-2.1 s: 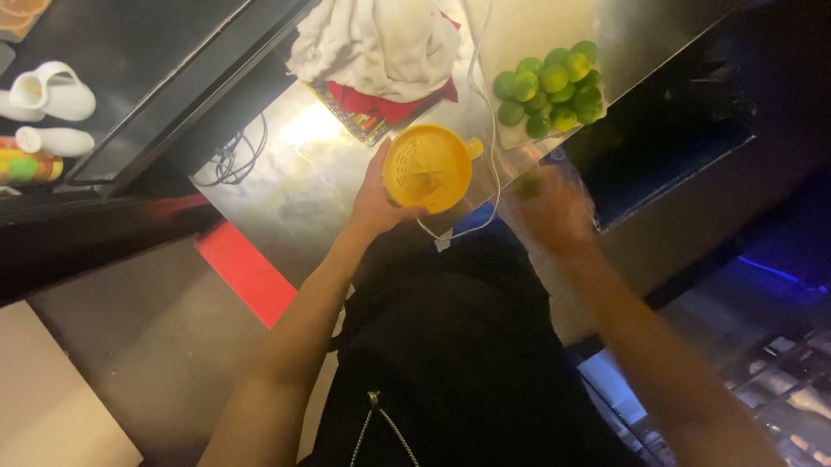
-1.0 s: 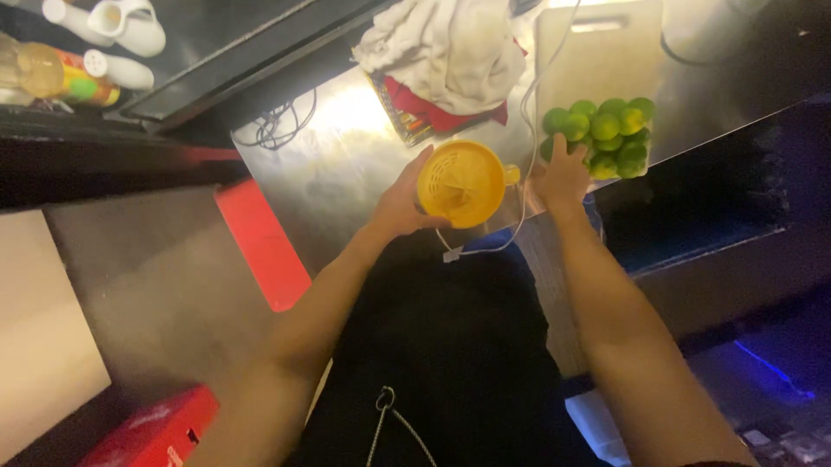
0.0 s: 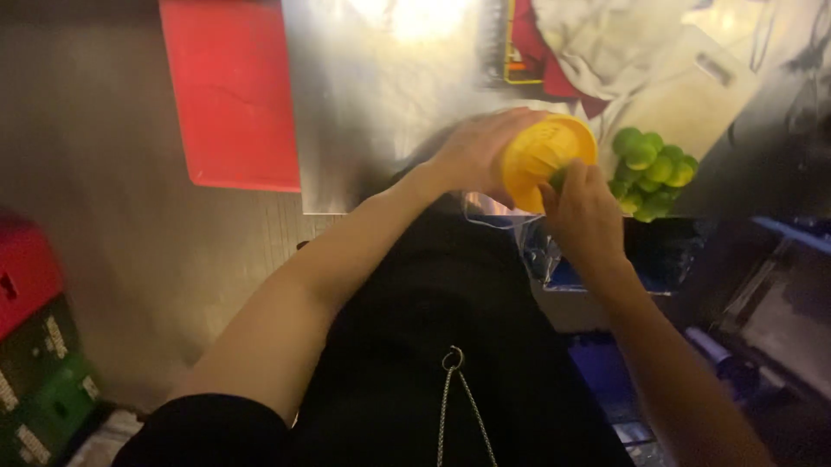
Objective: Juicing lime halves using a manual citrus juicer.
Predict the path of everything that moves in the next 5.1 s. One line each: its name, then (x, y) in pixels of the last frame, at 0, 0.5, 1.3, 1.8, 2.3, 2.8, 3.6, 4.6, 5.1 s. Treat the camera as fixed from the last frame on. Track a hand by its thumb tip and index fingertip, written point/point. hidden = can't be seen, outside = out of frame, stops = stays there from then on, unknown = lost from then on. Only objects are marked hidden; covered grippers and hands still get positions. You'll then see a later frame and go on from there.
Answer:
green lime half: (558, 179) (550, 177) (565, 161) (569, 160) hidden hidden hidden (561, 156) (550, 156)
left hand: (520, 206)/(545, 110) (511, 208)/(538, 111) (513, 206)/(538, 107) (519, 200)/(511, 124) (487, 221)/(479, 183) (468, 217)/(457, 188) (504, 178)/(485, 144) (537, 136)/(530, 110) (523, 129)/(526, 106)
right hand: (538, 184)/(568, 176) (532, 178)/(565, 173) (537, 168)/(564, 153) (539, 168)/(563, 143) (545, 169)/(566, 139) (547, 171)/(563, 137) (539, 150)/(567, 149) (533, 147)/(560, 146) (528, 164)/(550, 141)

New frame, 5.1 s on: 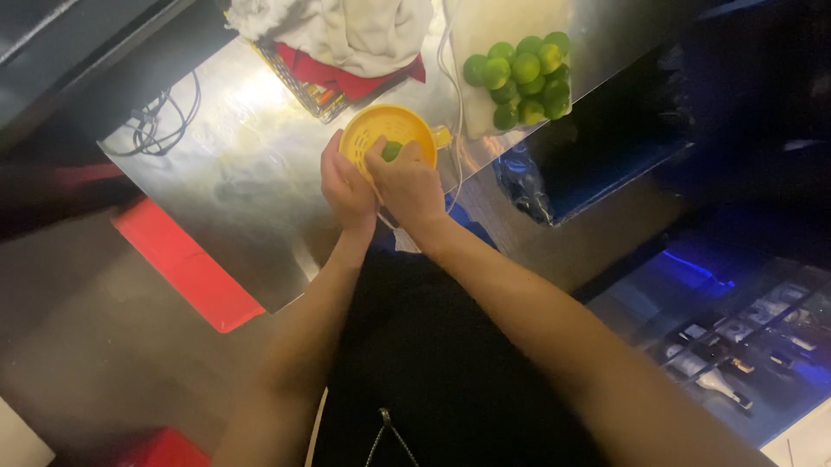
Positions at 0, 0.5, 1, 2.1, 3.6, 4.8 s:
green lime half: (495, 73) (495, 73) (495, 73) (495, 73) (488, 86) (406, 160)
left hand: (340, 155)/(338, 133) (341, 152)/(339, 131) (344, 154)/(338, 132) (344, 156)/(341, 135) (343, 161)/(341, 140) (275, 237)/(266, 227)
right hand: (383, 169)/(382, 142) (377, 164)/(378, 140) (369, 165)/(379, 142) (371, 156)/(379, 147) (471, 105)/(488, 70) (388, 174)/(413, 142)

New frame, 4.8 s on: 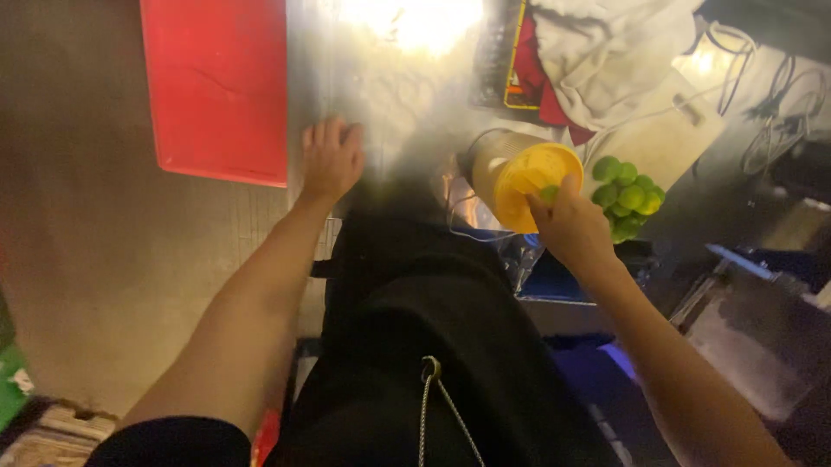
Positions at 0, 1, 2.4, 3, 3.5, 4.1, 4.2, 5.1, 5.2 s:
green lime half: (549, 196) (570, 196) (563, 196) (556, 186) (553, 186) (549, 185) (553, 186) (542, 182) (541, 181)
right hand: (529, 195)/(565, 188) (537, 193)/(575, 191) (534, 195)/(564, 184) (535, 172)/(558, 181) (543, 173)/(554, 174) (541, 187)/(556, 175) (541, 187)/(560, 178) (533, 168)/(545, 184) (527, 169)/(539, 184)

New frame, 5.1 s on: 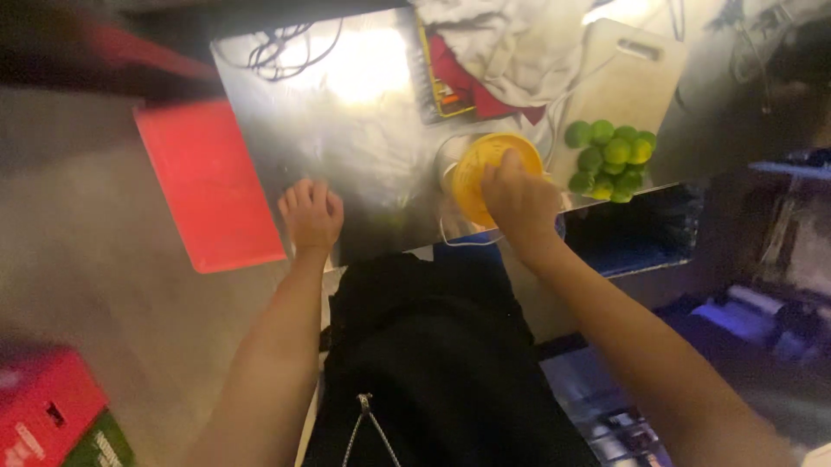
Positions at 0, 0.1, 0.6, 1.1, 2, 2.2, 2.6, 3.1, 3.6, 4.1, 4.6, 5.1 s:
green lime half: (508, 174) (507, 174) (504, 174) (670, 240) hidden hidden hidden hidden hidden hidden hidden hidden
yellow-green lime half: (639, 150) (639, 150) (639, 150) (639, 150) (656, 144) (627, 167) (512, 180) (506, 175) (495, 177) (498, 176) stops
left hand: (327, 192)/(323, 187) (328, 194)/(324, 188) (428, 141)/(429, 124) (461, 158)/(460, 133) (452, 163)/(451, 140) (451, 162)/(453, 140) (464, 166)/(470, 138) stops
right hand: (489, 164)/(506, 173) (484, 166)/(501, 175) (489, 172)/(514, 167) (657, 272)/(629, 264) (646, 154)/(670, 142) (615, 169)/(622, 163) (503, 186)/(525, 183) (474, 185)/(506, 178) (482, 179)/(510, 175) (479, 182)/(509, 168) (483, 187)/(502, 171) (482, 182)/(500, 165)

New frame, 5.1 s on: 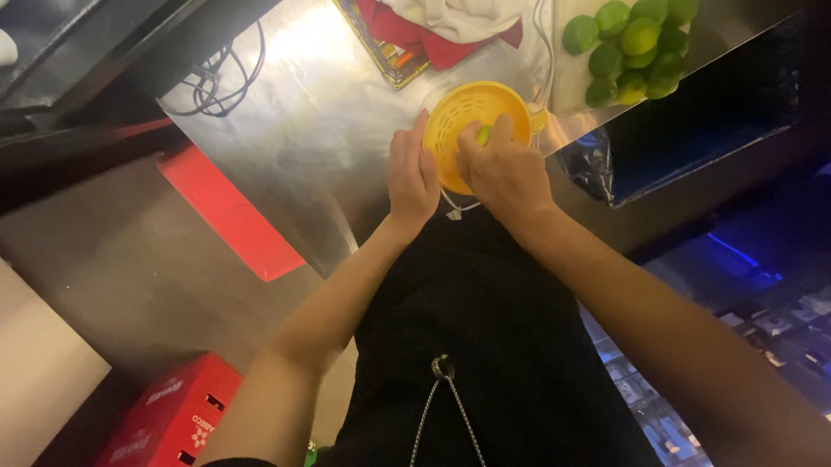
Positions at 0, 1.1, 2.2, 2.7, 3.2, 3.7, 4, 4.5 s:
yellow-green lime half: (484, 135) (487, 131) (616, 143) hidden hidden hidden hidden hidden
green lime half: (666, 70) (666, 70) (666, 70) (666, 70) (678, 81) (505, 150) (471, 147) (500, 150)
left hand: (429, 148)/(423, 111) (427, 150)/(420, 112) (433, 153)/(423, 114) (430, 149)/(412, 117) (435, 148)/(418, 118) (424, 152)/(418, 119) (418, 153)/(404, 119) (320, 212)/(285, 198)
right hand: (460, 153)/(475, 126) (457, 151)/(479, 122) (600, 155)/(607, 131) (661, 93)/(705, 60) (698, 74)/(690, 68) (483, 151)/(503, 132) (447, 156)/(492, 123) (477, 170)/(511, 129)

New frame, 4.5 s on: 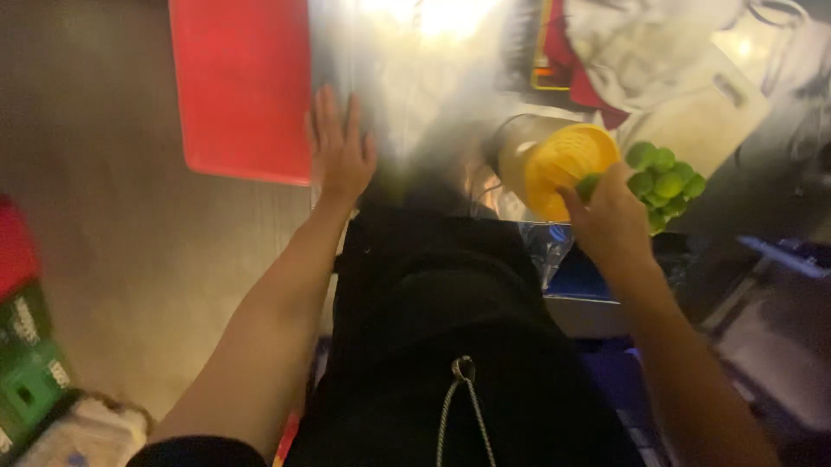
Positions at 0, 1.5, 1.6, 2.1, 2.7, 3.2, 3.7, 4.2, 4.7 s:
green lime half: (588, 187) (582, 183) (582, 184) (581, 182) (599, 172) (599, 174) (598, 174) hidden hidden
right hand: (558, 190)/(602, 177) (556, 185)/(602, 178) (560, 186)/(607, 175) (558, 188)/(594, 159) (560, 180)/(595, 147) (560, 180)/(595, 150) (558, 179)/(595, 150) (555, 176)/(600, 150) (553, 168)/(594, 158)

